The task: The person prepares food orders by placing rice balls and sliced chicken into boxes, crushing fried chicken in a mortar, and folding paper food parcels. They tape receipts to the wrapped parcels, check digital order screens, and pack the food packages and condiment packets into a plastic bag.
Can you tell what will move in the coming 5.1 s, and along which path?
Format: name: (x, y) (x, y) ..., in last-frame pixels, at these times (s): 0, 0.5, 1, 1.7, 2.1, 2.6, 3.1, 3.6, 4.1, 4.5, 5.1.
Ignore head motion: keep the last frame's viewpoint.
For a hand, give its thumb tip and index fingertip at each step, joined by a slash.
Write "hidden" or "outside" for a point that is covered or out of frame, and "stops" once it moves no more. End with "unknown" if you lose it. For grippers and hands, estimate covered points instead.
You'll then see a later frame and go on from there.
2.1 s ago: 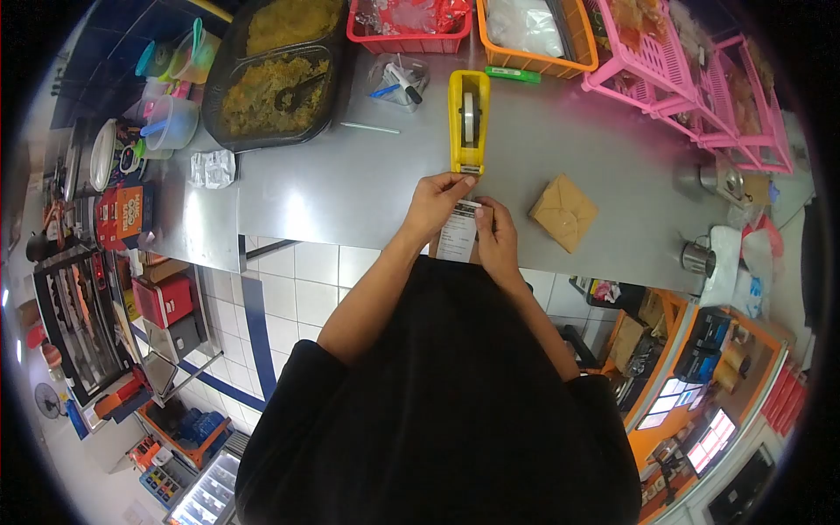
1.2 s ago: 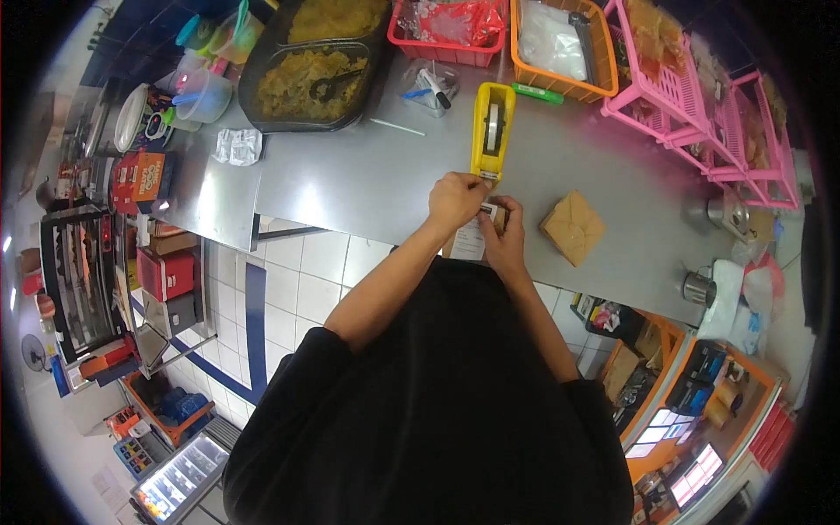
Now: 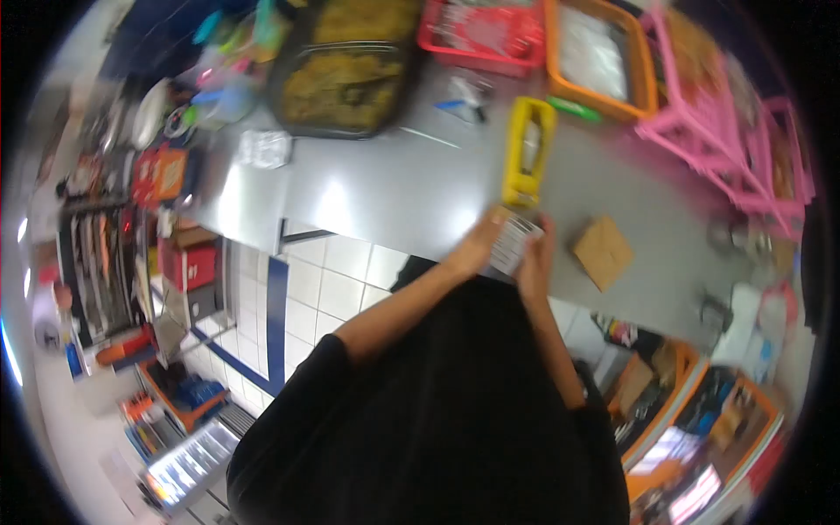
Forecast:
brown paper box with receipt: (509, 244) (533, 247) (579, 244) (655, 245) stops
silver foil packet: (265, 148) (252, 146) (311, 194) (617, 227) (605, 223) stops
left hand: (497, 216)/(505, 213) (266, 150)/(236, 150) (314, 202)/(294, 180) (623, 258)/(638, 214) (747, 385)/(731, 402) (732, 313)/(732, 309) (733, 319)/(733, 314) (728, 314)/(730, 308) (734, 322)/(733, 317) (737, 325)/(738, 316) (771, 308)/(774, 305)
right hand: (528, 238)/(543, 217) (508, 261)/(543, 225) (556, 264)/(599, 231) (672, 340)/(670, 341) (676, 384)/(684, 381) (671, 492)/(671, 489) (690, 478)/(702, 482) (689, 480)/(701, 486) (686, 475)/(694, 480) (687, 474)/(694, 474) (705, 463)/(714, 460)

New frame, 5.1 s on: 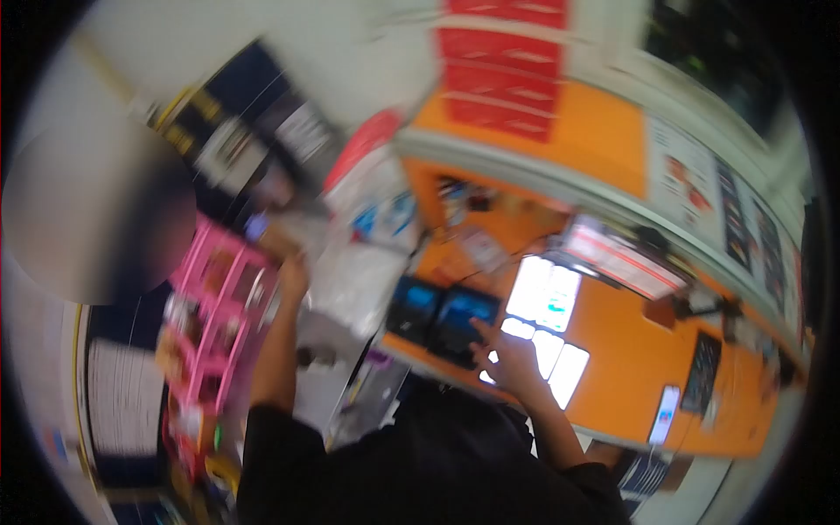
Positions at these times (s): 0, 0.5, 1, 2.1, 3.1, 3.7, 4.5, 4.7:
large clear plastic bag: (328, 269) (325, 266) (316, 284) (370, 255) (343, 484) outside outside outside
left hand: (301, 259)/(303, 250) (311, 248)/(299, 255) (298, 290)/(297, 284) (353, 285)/(358, 285) (310, 495)/(324, 477) outside outside outside
right hand: (474, 350)/(476, 323) (358, 330)/(362, 308) (316, 274)/(328, 260) (346, 214)/(356, 215) (348, 483)/(340, 475) (283, 520)/(293, 524) outside/(279, 513) (280, 488)/(267, 480)

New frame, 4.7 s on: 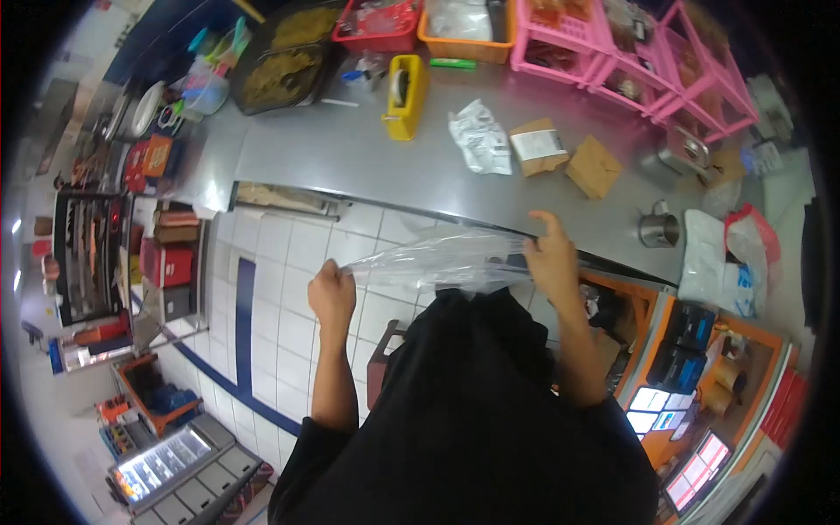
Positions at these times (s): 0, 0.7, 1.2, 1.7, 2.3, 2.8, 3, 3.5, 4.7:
brown paper box with receipt: (538, 146) (538, 146) (538, 146) (538, 146) (532, 149) (590, 148) (551, 213) (550, 194) (542, 197)
plain brown paper parcel: (593, 167) (590, 176) (490, 235) (581, 255) (592, 164) (592, 164) (592, 164) (592, 164) hidden
silver foil packet: (480, 138) (480, 138) (480, 138) (480, 138) (480, 138) (480, 138) (480, 138) (480, 138) (596, 167)
large clear plastic bag: (440, 260) (432, 282) (470, 253) (549, 285) (562, 221) (550, 206) (567, 199) (560, 209) (570, 204)
left hand: (346, 270)/(340, 275) (396, 258)/(391, 249) (454, 306)/(463, 278) (497, 284)/(507, 264) (557, 218)/(553, 218) (516, 182)/(523, 193) (509, 158)/(520, 170) (500, 152)/(489, 149) (622, 200)/(605, 153)
right hand: (530, 243)/(532, 215) (580, 188)/(581, 147) (469, 286)/(467, 246) (556, 252)/(595, 229) (550, 148)/(524, 114) (587, 126)/(575, 97) (547, 179)/(553, 165) (546, 189)/(565, 173) (666, 172)/(666, 159)

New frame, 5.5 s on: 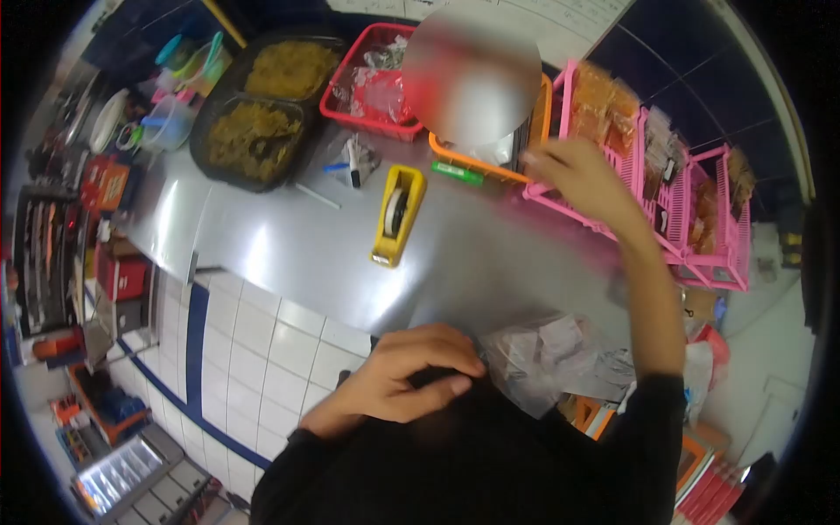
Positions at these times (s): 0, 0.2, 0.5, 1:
small clear plastic packet: hidden hidden (508, 114) (401, 122)
left hand: (461, 382)/(479, 370) (332, 283)/(334, 271) (298, 209)/(303, 199) (392, 116)/(405, 111)
right hand: (539, 162)/(545, 167) (495, 121)/(519, 119) (516, 100)/(525, 111) (423, 130)/(420, 133)

